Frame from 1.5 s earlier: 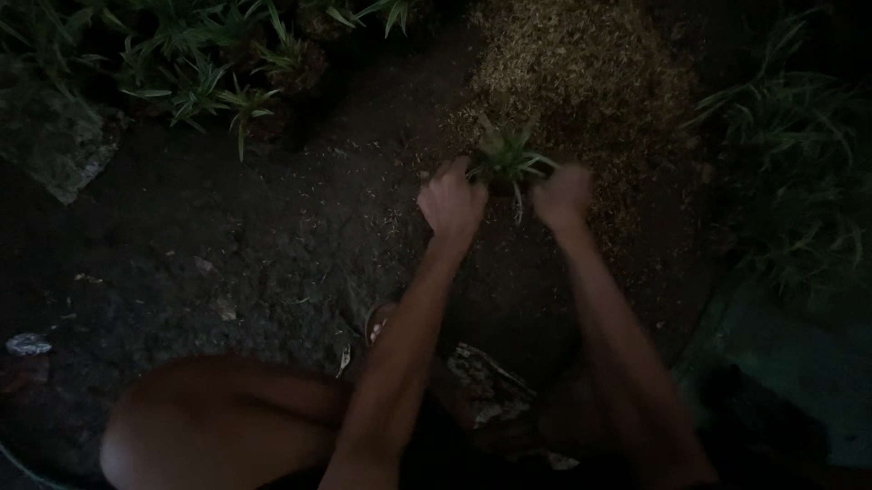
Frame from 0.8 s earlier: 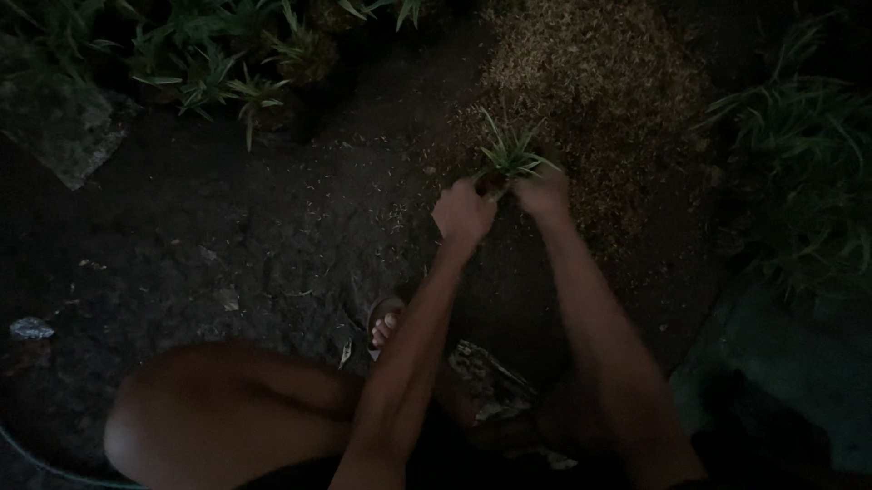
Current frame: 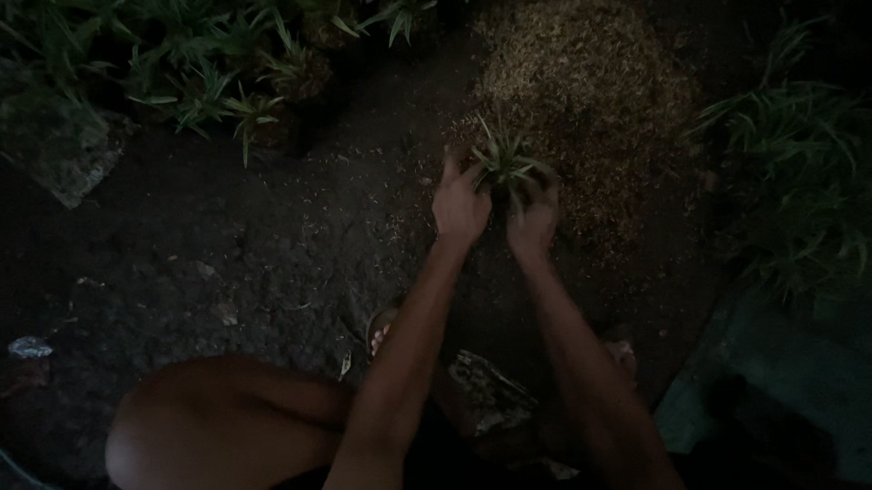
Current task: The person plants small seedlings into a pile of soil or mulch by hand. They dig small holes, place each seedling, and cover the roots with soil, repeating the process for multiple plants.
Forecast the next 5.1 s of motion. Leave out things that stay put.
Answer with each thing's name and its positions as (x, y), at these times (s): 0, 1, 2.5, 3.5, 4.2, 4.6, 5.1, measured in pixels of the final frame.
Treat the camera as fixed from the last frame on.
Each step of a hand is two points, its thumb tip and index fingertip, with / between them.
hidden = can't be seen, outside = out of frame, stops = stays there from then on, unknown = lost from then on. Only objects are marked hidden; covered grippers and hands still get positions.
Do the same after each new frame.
left hand: (479, 189)/(486, 157) (497, 201)/(495, 160) (518, 208)/(536, 186) (518, 164)/(516, 154) (467, 197)/(457, 155) (505, 197)/(499, 142) (516, 171)/(509, 151)
right hand: (515, 179)/(521, 154) (543, 153)/(545, 144) (518, 158)/(508, 144) (563, 132)/(550, 173) (521, 171)/(524, 158) (546, 186)/(550, 169) (559, 189)/(568, 181)

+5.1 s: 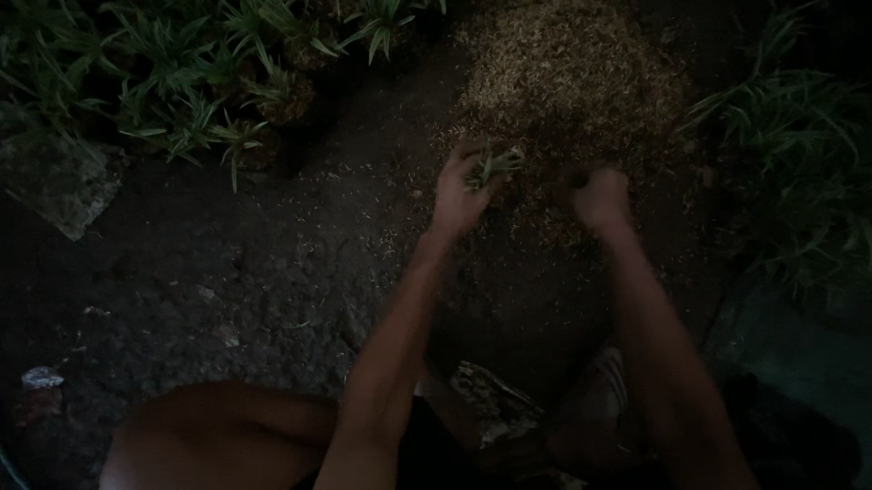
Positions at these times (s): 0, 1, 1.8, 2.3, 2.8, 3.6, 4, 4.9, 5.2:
small striped-leaf seedling in a dark bag: (492, 170) (502, 155) (500, 171) (509, 179) (511, 172) (512, 172) (508, 175) (499, 179) (510, 174)
left hand: (508, 178)/(501, 157) (512, 157)/(495, 139) (481, 191)/(475, 167) (473, 202)/(490, 170) (475, 198)/(491, 167) (484, 196)/(493, 170) (474, 178)/(458, 162) (497, 211)/(472, 170) (511, 184)/(498, 150)
right hand: (554, 192)/(563, 184) (509, 203)/(497, 187) (518, 174)/(520, 147) (524, 179)/(514, 141) (528, 180)/(533, 125) (514, 191)/(534, 154) (525, 185)/(550, 176) (561, 197)/(573, 184) (557, 221)/(569, 217)

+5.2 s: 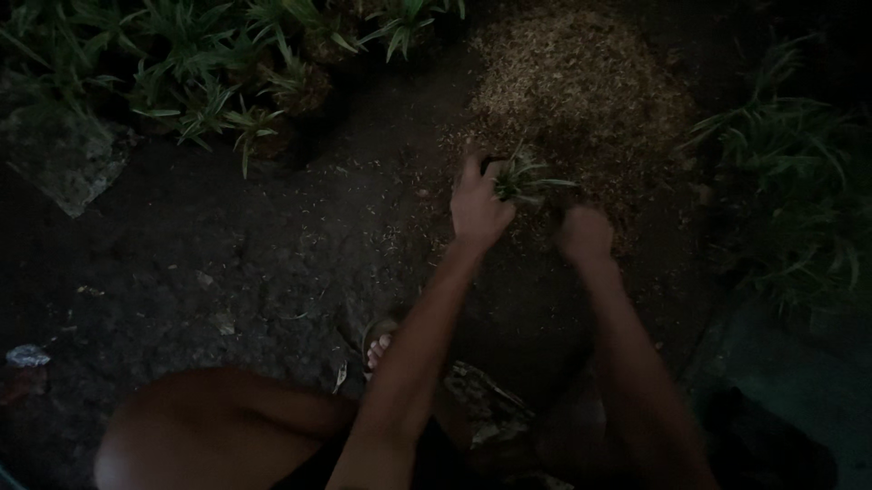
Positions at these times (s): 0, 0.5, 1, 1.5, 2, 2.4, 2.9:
small striped-leaf seedling in a dark bag: (515, 180) (494, 190) (502, 192) (496, 198) (495, 164) (502, 156) (496, 180)
left hand: (515, 189)/(505, 155) (501, 209)/(512, 185) (506, 216)/(519, 196) (509, 211)/(523, 197) (489, 179)/(502, 150) (500, 166)/(509, 149) (453, 201)/(436, 176)
right hand: (557, 229)/(569, 225) (563, 176)/(560, 162) (522, 158)/(508, 152) (481, 146)/(495, 168) (546, 135)/(540, 180) (533, 200)/(532, 184) (551, 238)/(561, 202)

